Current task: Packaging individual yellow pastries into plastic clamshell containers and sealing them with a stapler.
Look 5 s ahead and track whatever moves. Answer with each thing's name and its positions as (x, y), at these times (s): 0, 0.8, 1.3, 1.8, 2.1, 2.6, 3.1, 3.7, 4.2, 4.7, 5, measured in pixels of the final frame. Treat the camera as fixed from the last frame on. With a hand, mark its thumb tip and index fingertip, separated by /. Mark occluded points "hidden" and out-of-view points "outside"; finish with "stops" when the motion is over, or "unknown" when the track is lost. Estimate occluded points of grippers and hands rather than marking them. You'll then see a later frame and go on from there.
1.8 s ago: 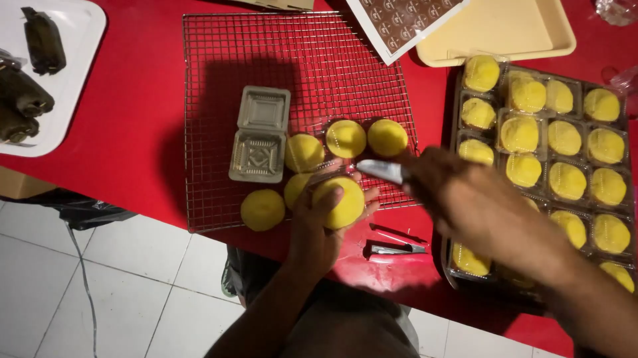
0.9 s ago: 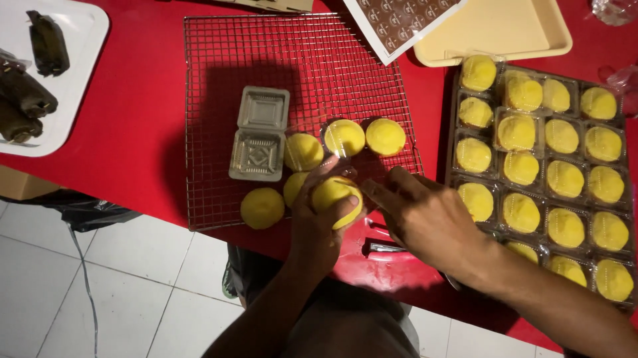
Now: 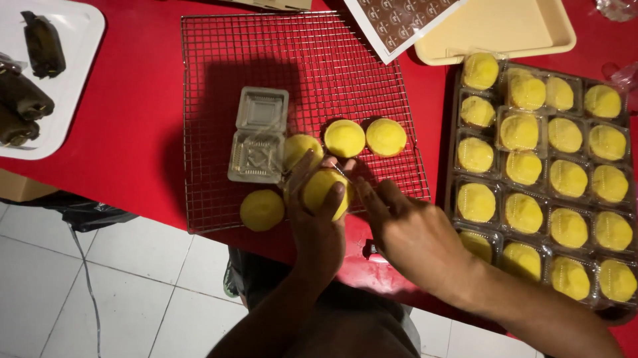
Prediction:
paring knife with yellow handle: (351, 181) (439, 191) (422, 191) (402, 182) (388, 197) (372, 228) (381, 226) (380, 78) (397, 91) stops
round yellow pastry: (325, 194) (329, 196) (340, 206) (344, 210) (341, 208) (332, 198) (336, 207) (351, 225) (354, 213) (349, 193) (345, 184)
clear plastic clamshell container: (319, 187) (327, 185) (342, 194) (345, 198) (343, 196) (330, 187) (335, 196) (351, 212) (354, 206) (350, 193) (349, 185)
left hand: (340, 184)/(312, 155) (307, 172)/(333, 151) (312, 168)/(355, 165) (320, 168)/(359, 163) (313, 167)/(361, 164) (292, 171)/(337, 153) (302, 178)/(344, 163) (315, 186)/(374, 201) (320, 178)/(358, 177) (358, 199)/(359, 161) (362, 190)/(346, 162)
right hand: (414, 219)/(358, 179) (451, 211)/(388, 206) (412, 213)/(374, 210) (430, 197)/(372, 182) (391, 208)/(378, 185) (381, 233)/(365, 223) (387, 231)/(364, 226) (394, 92)/(381, 85) (386, 216)/(367, 199) (373, 222)/(367, 223) (386, 206)/(391, 193)

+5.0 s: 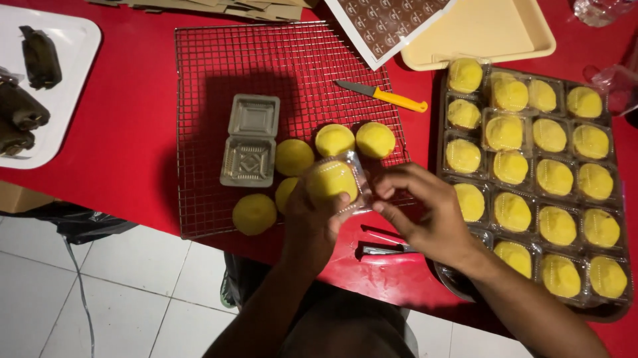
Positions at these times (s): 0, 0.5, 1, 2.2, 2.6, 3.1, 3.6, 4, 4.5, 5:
small pink stapler: (387, 252) (387, 252) (387, 252) (395, 232) (393, 229) (385, 224) (385, 225) (385, 224) (393, 222) (430, 186)
round yellow pastry: (332, 185) (334, 186) (331, 187) (338, 190) (341, 190) (340, 191) (343, 193) (343, 193) (342, 190) (354, 199)
clear plastic clamshell container: (336, 186) (338, 186) (335, 188) (339, 189) (341, 189) (340, 190) (343, 192) (343, 192) (343, 190) (358, 198)
left hand: (348, 191)/(333, 164) (357, 193)/(341, 166) (360, 202)/(333, 167) (367, 207)/(341, 170) (373, 210)/(346, 173) (370, 213)/(343, 174) (371, 212)/(346, 175) (373, 211)/(348, 174) (373, 209)/(346, 172) (372, 216)/(346, 185)
right hand: (371, 206)/(375, 193) (368, 214)/(373, 203) (384, 229)/(386, 215) (413, 234)/(377, 229) (394, 229)/(367, 223) (385, 227)/(371, 225) (382, 226)/(371, 225) (380, 226)/(370, 224) (395, 229)/(375, 218) (393, 198)/(401, 171)

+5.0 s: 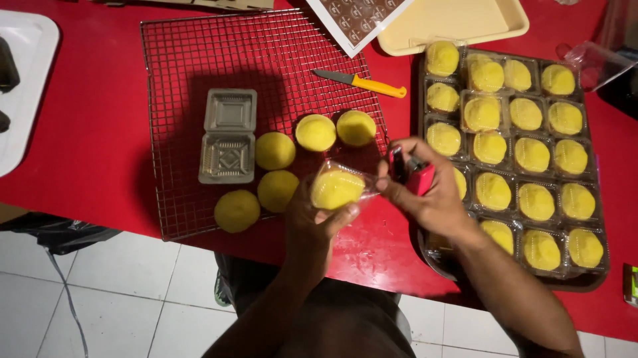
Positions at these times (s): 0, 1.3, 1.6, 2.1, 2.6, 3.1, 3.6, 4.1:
small pink stapler: (411, 171) (363, 211) (361, 211) (365, 212) (355, 232) (364, 227) (374, 222) (374, 222)
round yellow pastry: (337, 189) (322, 173) (324, 175) (329, 178) (315, 172) (382, 206) (504, 158) (500, 165)
clear plastic clamshell container: (341, 187) (326, 174) (327, 176) (332, 178) (320, 175) (383, 205) (504, 158) (501, 165)
left hand: (356, 204)/(328, 175) (346, 185)/(315, 159) (351, 186)/(317, 162) (358, 191)/(328, 164) (339, 183)/(309, 160) (398, 233)/(371, 174) (384, 194)/(369, 165) (393, 194)/(384, 168)
right hand: (376, 185)/(382, 158) (369, 218)/(346, 208) (355, 213)/(346, 210) (357, 219)/(351, 214) (349, 254)/(348, 208) (403, 216)/(396, 185) (522, 164)/(527, 159) (518, 171)/(526, 172)

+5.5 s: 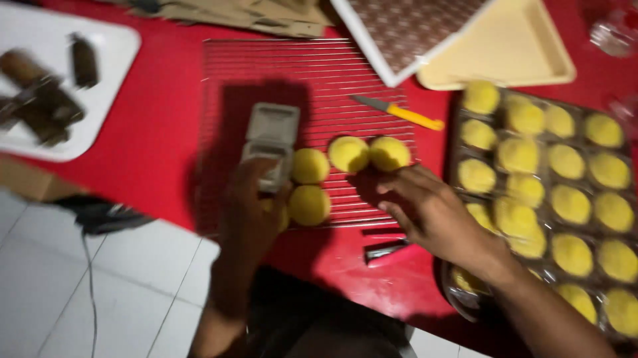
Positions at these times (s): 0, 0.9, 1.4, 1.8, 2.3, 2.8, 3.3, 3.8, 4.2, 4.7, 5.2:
paring knife with yellow handle: (396, 111) (396, 111) (396, 111) (396, 111) (396, 111) (396, 111) (396, 111) (396, 111) (396, 111) (396, 111) (398, 98)
stack of open clamshell containers: (269, 145) (250, 132) (258, 134) (257, 134) (261, 134) (266, 134) (254, 124) (259, 124) stops
clear plastic clamshell container: hidden hidden hidden hidden hidden (254, 123) (260, 61) (230, 135) (235, 138) (246, 147) (256, 163)
left hand: (288, 185)/(276, 163) (235, 187)/(229, 165) (246, 189)/(237, 169) (246, 190)/(237, 170) (247, 183)/(239, 172) (252, 156)/(250, 150) (241, 140)/(234, 128) (220, 143)/(254, 134) (192, 137)/(254, 133) (204, 148)/(274, 148) (217, 165)/(289, 161)
right hand: (383, 205)/(381, 194) (246, 186)/(245, 184) (253, 186)/(251, 187) (251, 181)/(247, 183) (273, 163)/(272, 168) (272, 113)/(264, 110) (301, 10)/(301, 37) (328, 199)/(323, 203) (398, 261)/(384, 225) (398, 261)/(378, 227) (417, 114)/(412, 94)

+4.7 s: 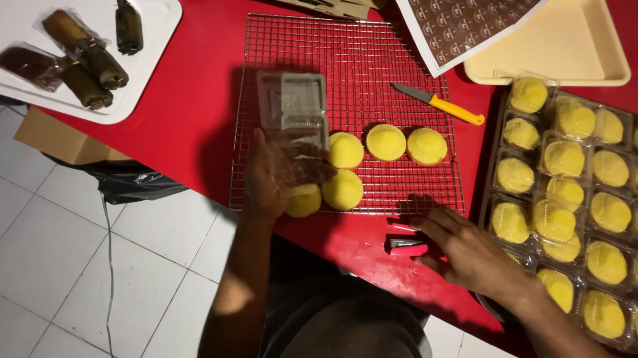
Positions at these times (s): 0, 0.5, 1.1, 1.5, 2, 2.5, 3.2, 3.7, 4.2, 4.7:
paring knife with yellow handle: (437, 102) (438, 101) (450, 97) (418, 189) (404, 186) (397, 188) (391, 183) (391, 184) (397, 185) (455, 201)
clear plastic clamshell container: (293, 134) (304, 149) (308, 151) (293, 147) (290, 149) (290, 150) (291, 148) (291, 146) (290, 146) (356, 182)
round yellow pastry: (342, 189) (342, 189) (342, 189) (342, 189) (342, 189) (342, 189) (341, 190) (341, 190) (352, 191) (417, 209)
left hand: (255, 131)/(318, 138) (269, 148)/(334, 152) (278, 149)/(334, 154) (262, 148)/(319, 148) (265, 149)/(317, 146) (262, 148)/(315, 144) (263, 148)/(317, 146) (263, 146)/(317, 145) (265, 145)/(315, 143) (329, 159)/(371, 164)
right hand: (426, 260)/(409, 225) (457, 118)/(453, 97) (478, 127)/(469, 105) (426, 201)/(418, 188) (413, 201)/(406, 189) (402, 200)/(397, 195) (364, 194)/(393, 192) (363, 198)/(394, 192) (366, 196)/(392, 193) (435, 218)/(453, 217)

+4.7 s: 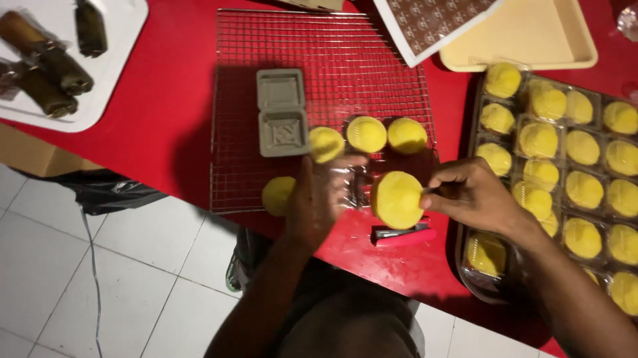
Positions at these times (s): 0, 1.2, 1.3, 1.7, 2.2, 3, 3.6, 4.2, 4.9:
paring knife with yellow handle: (435, 190) (448, 201) (447, 201) (443, 201) (471, 171) (435, 172) (415, 195) (409, 198) (431, 219)
clear plastic clamshell container: (337, 177) (391, 188) (390, 188) (385, 188) (377, 187) (371, 187) (374, 188) (378, 191) (368, 188)
round yellow pastry: (399, 200) (396, 212) (395, 212) (390, 213) (382, 210) (375, 207) (379, 207) (382, 214) (372, 204)
left hand: (307, 155)/(351, 158) (378, 189)/(410, 183) (401, 207)/(409, 183) (402, 213)/(399, 182) (395, 212)/(395, 184) (393, 212)/(389, 182) (400, 208)/(388, 172) (410, 218)/(402, 188) (345, 170)/(382, 174)
right hand: (416, 208)/(434, 206) (409, 221)/(434, 204) (404, 221)/(434, 205) (413, 223)/(435, 202) (460, 207)/(442, 193) (442, 188)/(435, 180) (415, 202)/(413, 201) (413, 206)/(402, 198) (426, 220)/(400, 222)

